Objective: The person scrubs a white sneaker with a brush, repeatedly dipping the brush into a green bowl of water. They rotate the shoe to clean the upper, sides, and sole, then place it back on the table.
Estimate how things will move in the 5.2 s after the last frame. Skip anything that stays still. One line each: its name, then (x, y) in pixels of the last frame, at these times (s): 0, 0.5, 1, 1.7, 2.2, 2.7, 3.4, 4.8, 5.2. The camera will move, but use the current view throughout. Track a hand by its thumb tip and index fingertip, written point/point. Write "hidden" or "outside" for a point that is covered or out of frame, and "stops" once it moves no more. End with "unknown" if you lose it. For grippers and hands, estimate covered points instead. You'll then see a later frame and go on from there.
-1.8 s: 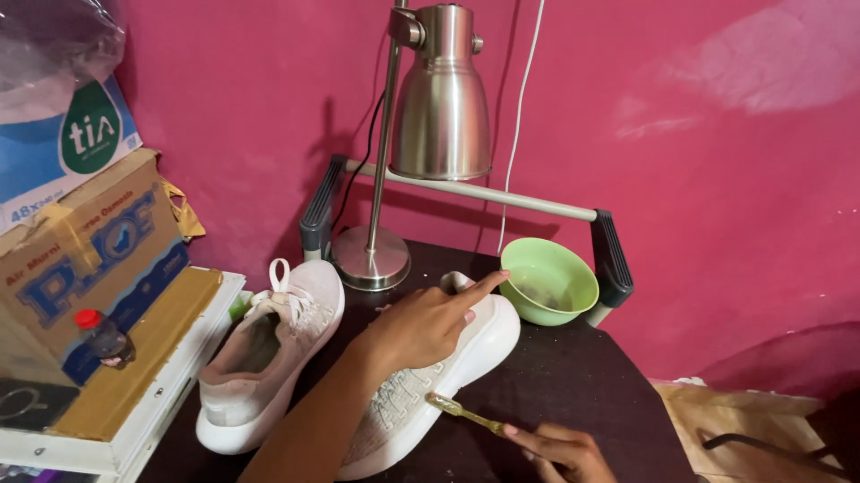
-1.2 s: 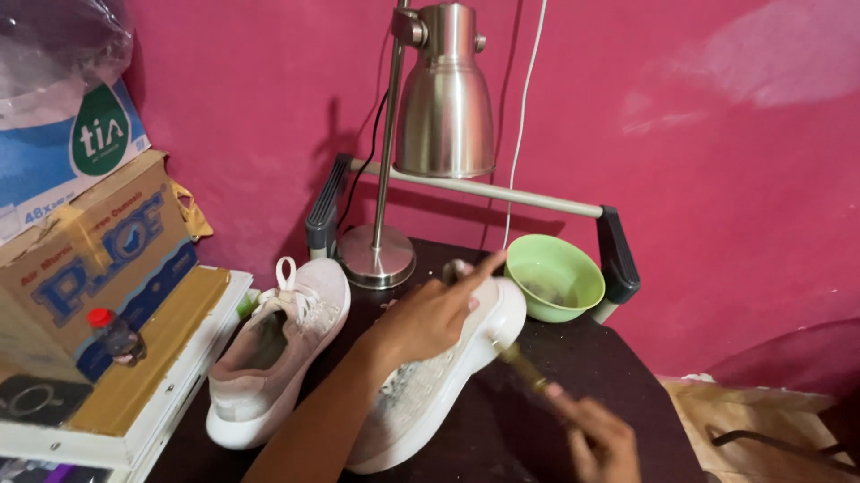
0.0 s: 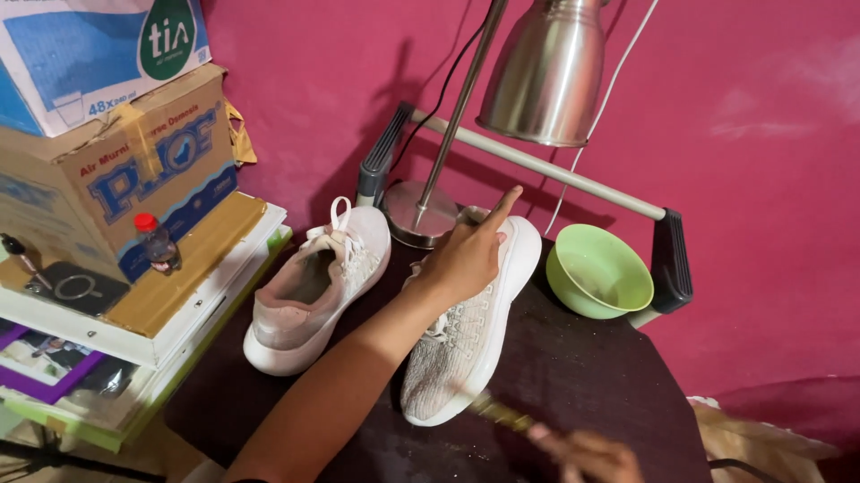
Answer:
white knit sneaker: (470, 322) (470, 322) (482, 334) (482, 345) (489, 342) (535, 309) (537, 285) (453, 292) (480, 303)
yellow toothbrush: (505, 416) (504, 422) (490, 433) (581, 372) (622, 364) (604, 363) (620, 351) (507, 346) (518, 339)
left hand: (497, 246)/(513, 185) (496, 246)/(508, 184) (524, 255)/(543, 196) (538, 307)/(596, 257) (531, 318)/(595, 263) (510, 300)/(601, 280) (511, 281)/(567, 231) (431, 276)/(436, 256) (443, 301)/(465, 260)
right hand: (559, 454)/(534, 427) (549, 455)/(525, 432) (551, 457)/(523, 440) (609, 425)/(598, 395) (637, 417)/(641, 385) (631, 421)/(624, 399) (623, 409)/(635, 381) (524, 410)/(522, 372) (544, 413)/(534, 357)

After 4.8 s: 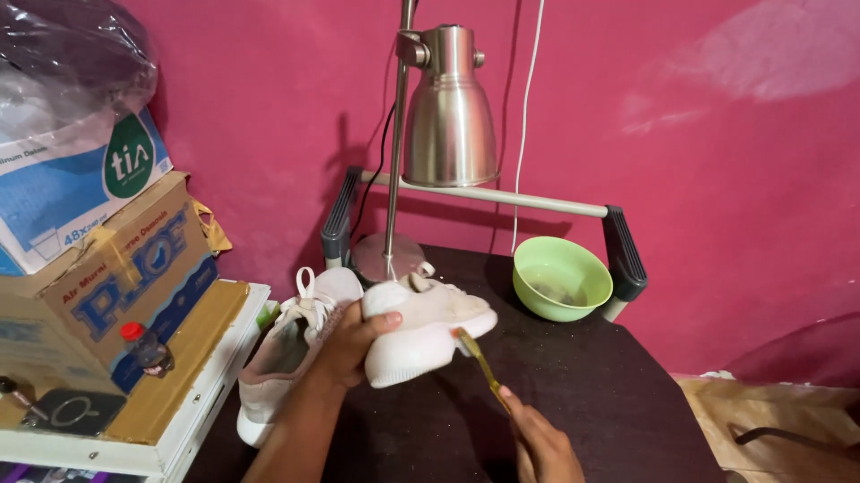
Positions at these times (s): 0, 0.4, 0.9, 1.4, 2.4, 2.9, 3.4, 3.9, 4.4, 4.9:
white knit sneaker: (423, 329) (446, 333) (438, 337) (434, 331) (449, 363) (453, 365) stops
yellow toothbrush: (484, 368) (497, 359) (509, 356) (473, 355) (549, 332) (505, 364) (509, 365) (511, 359) (518, 355) (519, 360)
left hand: (397, 319)/(403, 299) (410, 340)/(426, 297) (405, 353)/(421, 302) (401, 347)/(408, 309) (393, 415)/(397, 387) (432, 402)/(429, 335) (432, 401)/(433, 336) (431, 403)/(420, 368) (433, 405)/(420, 375) (435, 402)/(419, 375)
right hand: (513, 425)/(502, 389) (538, 424)/(514, 371) (535, 408)/(526, 370) (514, 395)/(496, 367) (584, 382)/(565, 344) (539, 407)/(514, 375) (540, 400)/(522, 371) (547, 396)/(529, 367) (552, 393)/(534, 363) (556, 397)/(533, 364)

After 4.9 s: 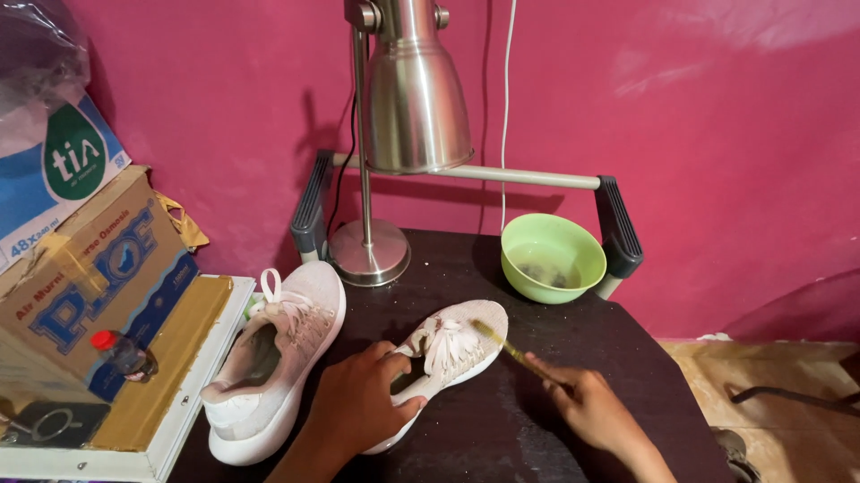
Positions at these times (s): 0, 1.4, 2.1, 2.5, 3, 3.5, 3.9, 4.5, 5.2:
yellow toothbrush: (511, 350) (523, 357) (523, 358) (546, 334) (546, 326) (518, 334) (526, 342) (520, 364) (527, 349)
left hand: (422, 403)/(404, 375) (420, 406)/(413, 342) (400, 378)/(397, 325) (396, 371)/(388, 320) (397, 369)/(392, 315) (397, 369)/(394, 318) (399, 373)/(398, 324) (401, 382)/(403, 330) (401, 383)/(403, 333)
right hand: (550, 387)/(526, 353) (566, 390)/(541, 365) (567, 386)/(544, 362) (578, 369)/(562, 339) (582, 364)/(563, 334) (551, 373)/(535, 350) (559, 377)/(543, 351) (562, 387)/(542, 363) (563, 384)/(547, 359)

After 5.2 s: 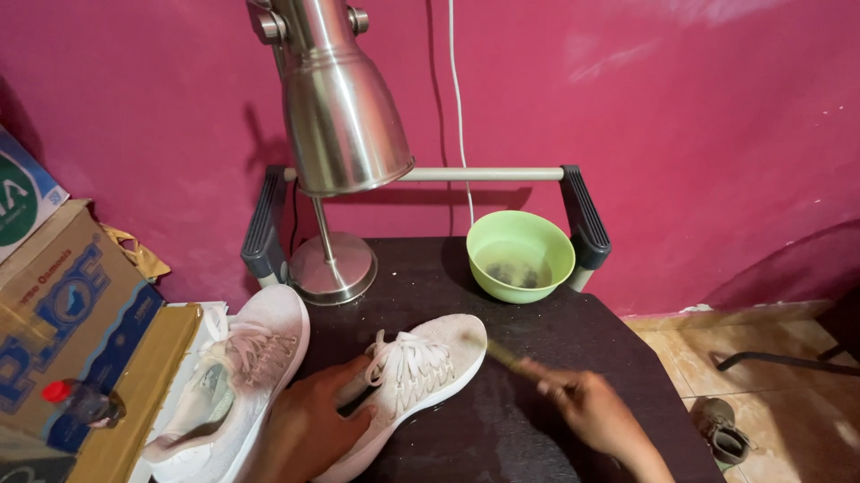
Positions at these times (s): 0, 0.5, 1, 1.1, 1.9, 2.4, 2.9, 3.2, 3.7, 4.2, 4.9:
white knit sneaker: (403, 389) (402, 387) (413, 380) (413, 383) (410, 386) (412, 386) (404, 389) (385, 384) (375, 372) (376, 377) (380, 392)
yellow toothbrush: (501, 354) (499, 339) (473, 354) (484, 345) (482, 363) (505, 347) (497, 368) (503, 351) (490, 352) (482, 346) (483, 355)
left hand: (369, 409)/(368, 354) (372, 410)/(369, 358) (379, 419)/(392, 375) (382, 422)/(395, 386) (401, 417)/(411, 404) (379, 429)/(390, 385) (368, 410)/(367, 360) (355, 394)/(349, 351) (341, 380)/(337, 341) (342, 385)/(338, 340) (350, 404)/(345, 364)
right hand: (540, 387)/(523, 362) (530, 380)/(513, 348) (519, 393)/(512, 408) (522, 387)/(495, 353) (529, 395)/(500, 370) (545, 381)/(523, 354) (538, 393)/(516, 373) (537, 377)/(519, 353) (524, 381)/(506, 355) (514, 374)/(499, 348) (518, 382)/(500, 359)

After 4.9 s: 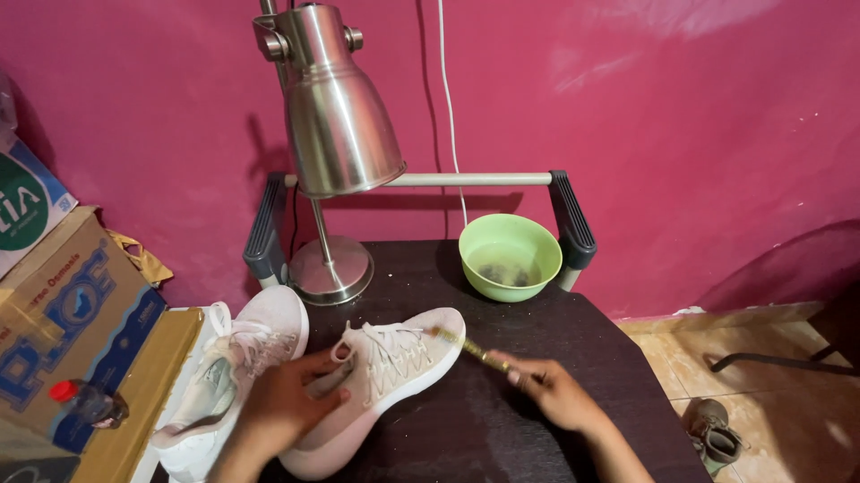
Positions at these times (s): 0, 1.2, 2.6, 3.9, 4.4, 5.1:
white knit sneaker: (376, 384) (388, 386) (392, 390) (374, 397) (381, 405) (385, 405)
yellow toothbrush: (474, 350) (459, 374) (482, 349) (458, 342) (458, 338) (460, 377)
left hand: (347, 395)/(343, 357) (413, 380)/(412, 312) (425, 392)/(415, 318) (421, 412)/(428, 374) (447, 436)/(448, 390) (467, 452)/(453, 392)
right hand: (508, 375)/(491, 353) (486, 386)/(471, 377) (508, 373)/(492, 358) (480, 367)/(470, 356) (484, 368)/(475, 347) (498, 383)/(485, 372)

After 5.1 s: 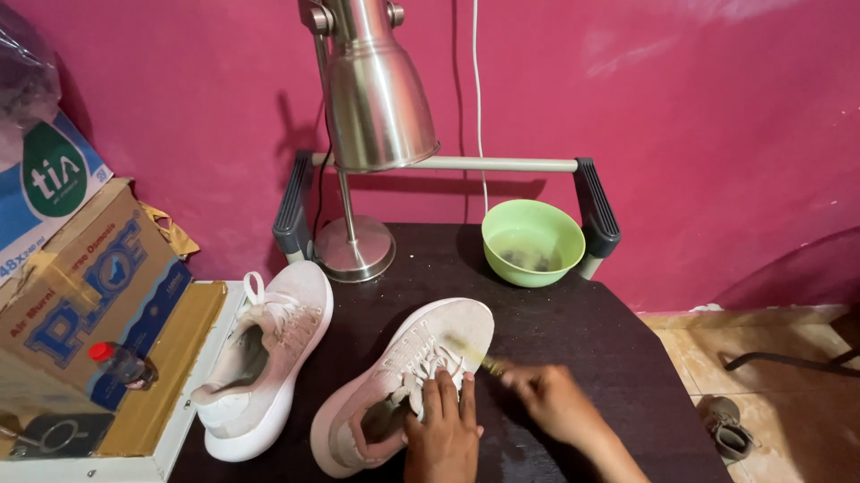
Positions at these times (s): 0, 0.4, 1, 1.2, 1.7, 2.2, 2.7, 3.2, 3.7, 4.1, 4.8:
white knit sneaker: (403, 381) (405, 380) (396, 375) (396, 369) (395, 380) (407, 379) (427, 352) (404, 333) (398, 342) (391, 341) (391, 342)
yellow toothbrush: (478, 358) (504, 337) (516, 326) (538, 317) (554, 240) (559, 234) (571, 242) (569, 248) (565, 251) (563, 253) (488, 325)
left hand: (482, 431)/(470, 373) (489, 452)/(486, 387) (474, 425)/(466, 368) (458, 418)/(457, 365) (367, 462)/(315, 389) (361, 449)/(341, 398) (376, 414)/(411, 387) (365, 406)/(376, 360) (372, 383)/(361, 334) (358, 379)/(350, 329) (352, 377)/(356, 329)
right hand: (517, 366)/(504, 355) (526, 362)/(520, 348) (536, 348)/(525, 337) (553, 347)/(544, 327) (579, 258)/(565, 246) (587, 254)/(572, 240) (595, 277)/(586, 254) (595, 286)/(582, 262) (589, 285)/(578, 262) (589, 296)/(575, 265) (520, 367)/(503, 334)

